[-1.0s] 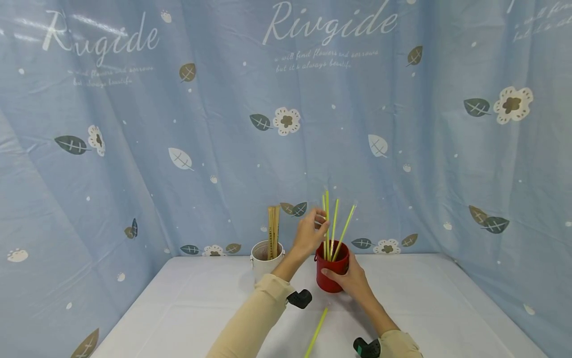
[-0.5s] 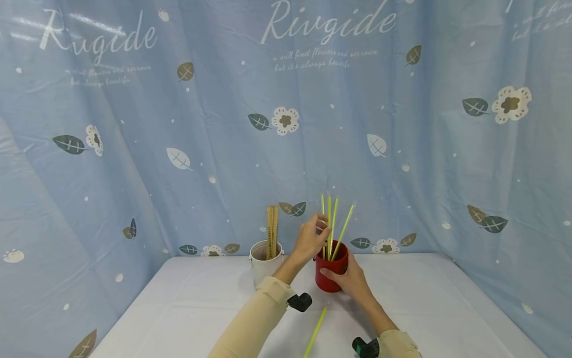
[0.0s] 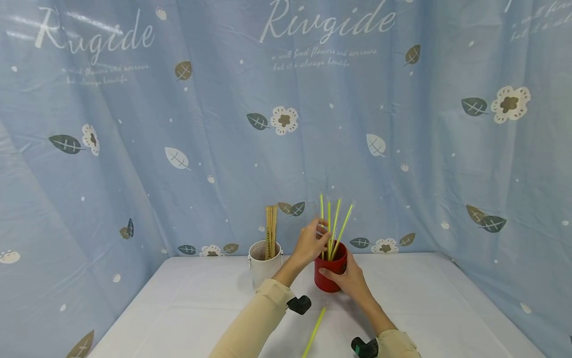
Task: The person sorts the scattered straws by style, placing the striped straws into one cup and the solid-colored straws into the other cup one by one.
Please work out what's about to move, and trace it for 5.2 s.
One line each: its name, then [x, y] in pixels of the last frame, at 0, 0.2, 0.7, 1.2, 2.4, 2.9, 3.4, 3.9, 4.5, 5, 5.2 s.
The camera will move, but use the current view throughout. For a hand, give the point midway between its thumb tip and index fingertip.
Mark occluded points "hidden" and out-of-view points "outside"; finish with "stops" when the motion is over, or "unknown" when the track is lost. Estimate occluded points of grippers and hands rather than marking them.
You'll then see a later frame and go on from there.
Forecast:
left hand: [329, 230] [330, 232] [326, 238] [321, 253] [319, 319] [318, 335] [317, 344] [318, 349] [317, 350] [313, 346] [312, 343]

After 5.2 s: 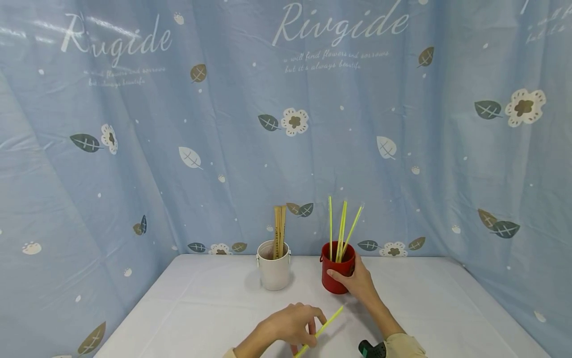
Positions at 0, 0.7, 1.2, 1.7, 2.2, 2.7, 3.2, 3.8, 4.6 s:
yellow-green straw: [316, 337] [308, 320] [312, 306] [314, 295] [317, 275] [321, 247] [325, 229] [324, 218] [328, 219]
left hand: [319, 342] [316, 318] [317, 304] [320, 285] [321, 261] [321, 238] [324, 220] [321, 208] [327, 210]

